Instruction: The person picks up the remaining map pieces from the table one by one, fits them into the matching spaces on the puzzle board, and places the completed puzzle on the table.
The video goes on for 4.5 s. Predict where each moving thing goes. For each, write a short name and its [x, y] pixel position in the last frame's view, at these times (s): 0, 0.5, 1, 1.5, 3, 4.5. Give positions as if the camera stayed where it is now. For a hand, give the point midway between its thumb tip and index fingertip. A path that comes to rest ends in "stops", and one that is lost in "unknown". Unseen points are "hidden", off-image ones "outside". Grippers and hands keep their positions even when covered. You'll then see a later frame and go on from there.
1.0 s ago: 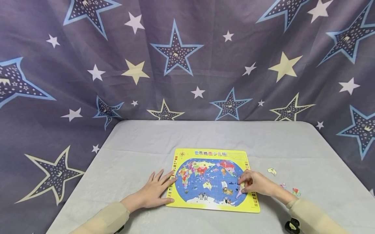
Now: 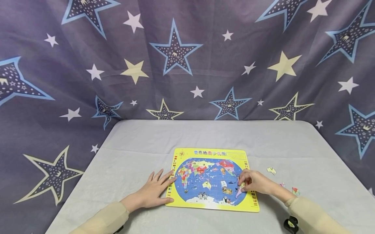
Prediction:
right hand: [236, 188] [236, 188] [235, 186] [234, 188] [250, 173] [264, 169]

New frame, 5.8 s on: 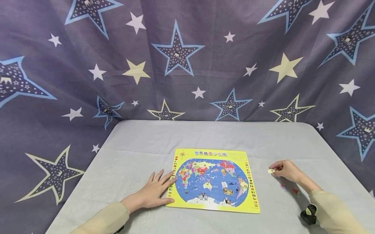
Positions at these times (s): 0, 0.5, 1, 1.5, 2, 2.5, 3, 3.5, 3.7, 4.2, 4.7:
pale yellow Australia puzzle piece: [271, 171] [272, 171] [270, 172] [259, 170] [242, 173] [229, 174] [220, 175] [215, 178] [213, 179] [209, 182] [208, 183]
right hand: [267, 172] [266, 172] [264, 169] [254, 167] [238, 169] [225, 170] [217, 171] [211, 174] [209, 176] [205, 179] [204, 181]

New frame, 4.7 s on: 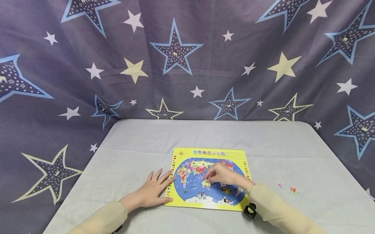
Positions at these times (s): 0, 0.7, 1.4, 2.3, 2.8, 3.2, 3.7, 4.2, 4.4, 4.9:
right hand: [202, 180] [202, 182] [202, 183] [202, 184] [204, 183] [209, 181] [219, 178] [232, 176] [238, 175] [254, 174]

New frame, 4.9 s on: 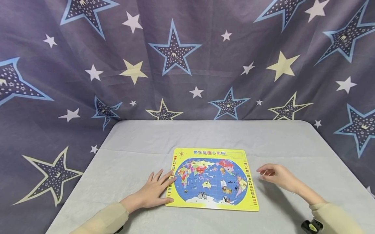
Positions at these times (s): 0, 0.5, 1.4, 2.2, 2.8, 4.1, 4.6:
red and green puzzle piece: [295, 190] [295, 190] [295, 190] [295, 189] [295, 189] [279, 182] [266, 178]
right hand: [254, 174] [266, 174] [285, 186] [289, 189] [288, 190] [272, 182] [260, 178]

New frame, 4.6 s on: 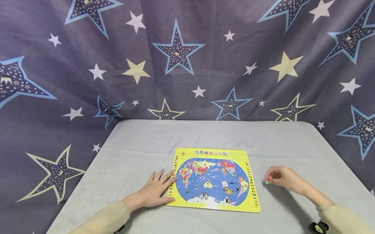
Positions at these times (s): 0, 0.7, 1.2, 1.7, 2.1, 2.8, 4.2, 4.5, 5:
red and green puzzle piece: [268, 179] [250, 175] [237, 173] [225, 171] [217, 172] [200, 173] [186, 177] stops
right hand: [262, 179] [245, 174] [232, 173] [220, 171] [212, 171] [195, 173] [181, 176] stops

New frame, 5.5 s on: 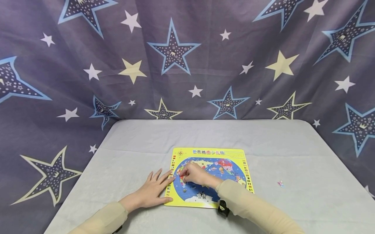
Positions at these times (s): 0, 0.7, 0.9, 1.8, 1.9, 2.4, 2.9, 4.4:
right hand: [177, 177] [182, 177] [186, 177] [204, 177] [206, 177] [220, 176] [237, 173] [276, 181]

